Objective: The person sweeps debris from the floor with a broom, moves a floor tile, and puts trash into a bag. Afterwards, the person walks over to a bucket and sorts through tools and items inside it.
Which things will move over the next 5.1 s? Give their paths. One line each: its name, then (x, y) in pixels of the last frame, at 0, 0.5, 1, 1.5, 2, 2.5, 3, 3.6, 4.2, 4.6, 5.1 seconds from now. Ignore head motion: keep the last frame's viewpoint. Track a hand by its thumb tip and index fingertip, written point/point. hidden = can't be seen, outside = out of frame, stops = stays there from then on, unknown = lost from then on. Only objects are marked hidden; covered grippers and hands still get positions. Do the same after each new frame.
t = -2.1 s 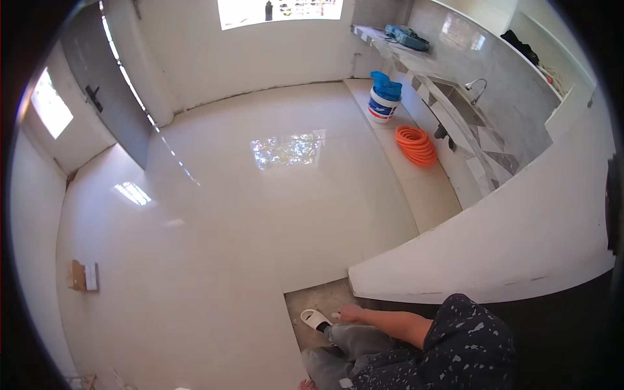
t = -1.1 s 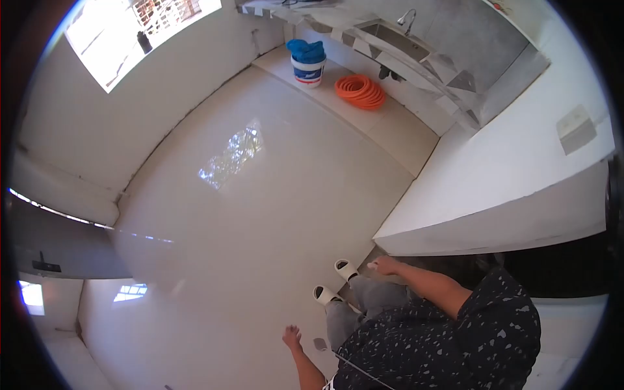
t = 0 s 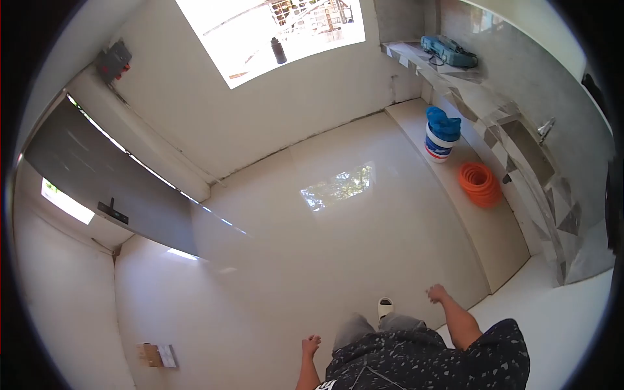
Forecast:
blue plastic bag: (443, 123) (443, 123) (443, 123) (442, 129) (451, 117) (445, 123) (447, 171) (464, 170) (451, 164) (440, 162) (440, 162)
white bucket with blue label: (440, 144) (440, 144) (440, 144) (440, 144) (440, 144) (440, 144) (440, 144) (442, 135) (433, 128) (427, 122) (429, 122)
left hand: (317, 336)/(317, 336) (319, 292)/(319, 292) (340, 163)/(339, 165) (387, 143)/(387, 140) (392, 136)/(392, 135) (418, 130)/(415, 119) (427, 133)/(424, 129) (430, 129)/(429, 134) (421, 127)/(416, 123) (417, 122)/(416, 120) (421, 121)/(422, 118)
right hand: (426, 296)/(428, 295) (412, 227)/(417, 229) (434, 193)/(446, 185) (442, 135)/(448, 129) (460, 113)/(462, 114) (454, 130)/(458, 128) (452, 178)/(459, 176) (473, 175)/(475, 177) (453, 172)/(456, 169) (429, 132)/(432, 125) (443, 121)/(441, 121)

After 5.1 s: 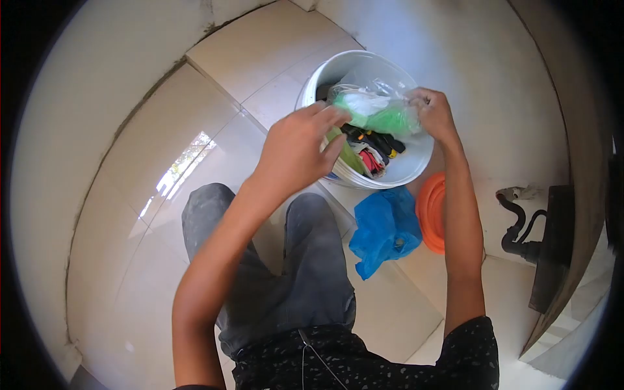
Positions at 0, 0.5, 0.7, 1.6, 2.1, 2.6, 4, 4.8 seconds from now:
white bucket with blue label: (369, 122) (357, 116) (355, 127) (355, 146) (355, 146) (355, 146) (355, 146) (364, 126)
clear bag of green and white items: (375, 105) (489, 137) (492, 188) hidden hidden (420, 187) stops
lime green plastic package: (346, 153) (346, 153) (346, 153) (345, 147) (360, 117) (420, 96) hidden hidden
pale yellow packet with red contents: (369, 160) (369, 160) (369, 160) (366, 158) (397, 138) (480, 120) (408, 226) (404, 194)
tool pouch with screwdrivers: (375, 140) (375, 140) (375, 140) (375, 140) (375, 140) (375, 140) (375, 140) (355, 118)
left hand: (338, 137)/(343, 119) (323, 136)/(291, 109) (330, 141)/(303, 116) (337, 126)/(339, 124) (343, 106)/(364, 98) (351, 149)/(362, 127) (390, 239)/(397, 218) (336, 137)/(346, 132)
right hand: (415, 102)/(406, 98) (524, 153)/(524, 146) (509, 187)/(515, 180) (369, 167)/(372, 138) (395, 141)/(390, 123) (510, 122)/(507, 107) (414, 220)/(408, 214) (361, 138)/(378, 109)

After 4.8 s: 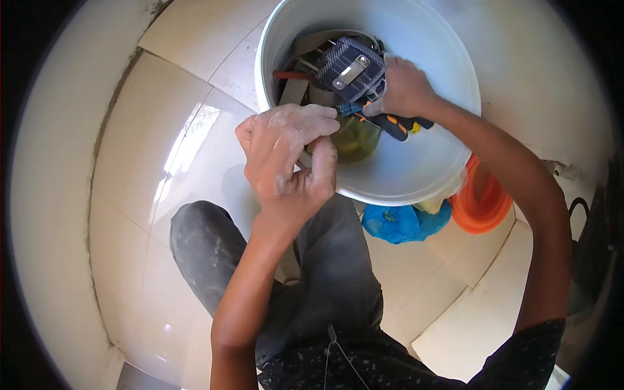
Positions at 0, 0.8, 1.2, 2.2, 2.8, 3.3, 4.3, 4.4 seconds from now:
white bucket with blue label: (369, 97) (371, 104) (373, 93) (355, 83) (360, 76) (366, 81) (376, 80) (378, 80)
tool pouch with screwdrivers: (358, 75) (392, 41) (436, 51) (435, 148) (437, 142) (437, 146) (443, 147) (446, 151)
blue packet with white lettering: (349, 108) (349, 108) (349, 108) (349, 108) (363, 96) (385, 97) (405, 109) (405, 109)
left hand: (314, 137)/(329, 131) (306, 137)/(325, 135) (244, 106)/(241, 77) (418, 179)/(407, 117) (421, 177)/(408, 115) (413, 178)/(407, 116) (409, 165)/(412, 113) (409, 167)/(414, 116)
right hand: (370, 106)/(391, 59) (425, 77)/(416, 41) (473, 99)/(455, 50) (357, 80)/(351, 61) (408, 110)/(406, 111) (411, 99)/(409, 103) (419, 74)/(416, 70) (417, 73)/(414, 70)

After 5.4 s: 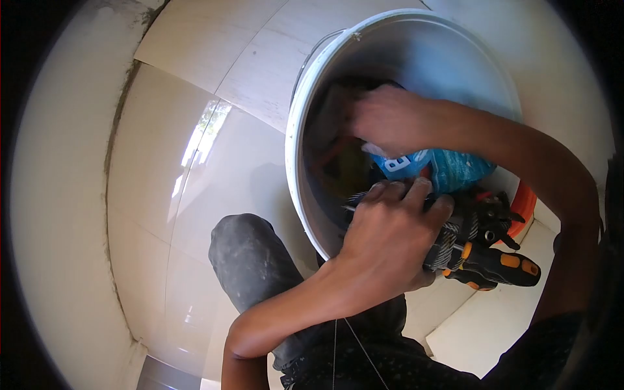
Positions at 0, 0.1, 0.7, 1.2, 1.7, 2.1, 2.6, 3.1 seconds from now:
white bucket with blue label: (402, 136) (402, 133) (401, 139) (389, 160) (402, 227) (412, 237) stops
tool pouch with screwdrivers: (460, 237) (459, 235) (460, 234) (464, 240) (413, 250) (379, 322) (379, 322) hidden
flat metal scraper blade: (333, 112) (333, 112) (324, 126) (359, 111) (576, 274) outside outside outside
left hand: (426, 256)/(446, 198) (425, 256)/(444, 198) (425, 258)/(440, 199) (426, 261)/(427, 203) (418, 228)/(435, 171) outside outside/(248, 380) outside
right hand: (379, 137)/(363, 128) (376, 141)/(354, 136) (340, 109)/(331, 100) (368, 107)/(352, 100) unknown

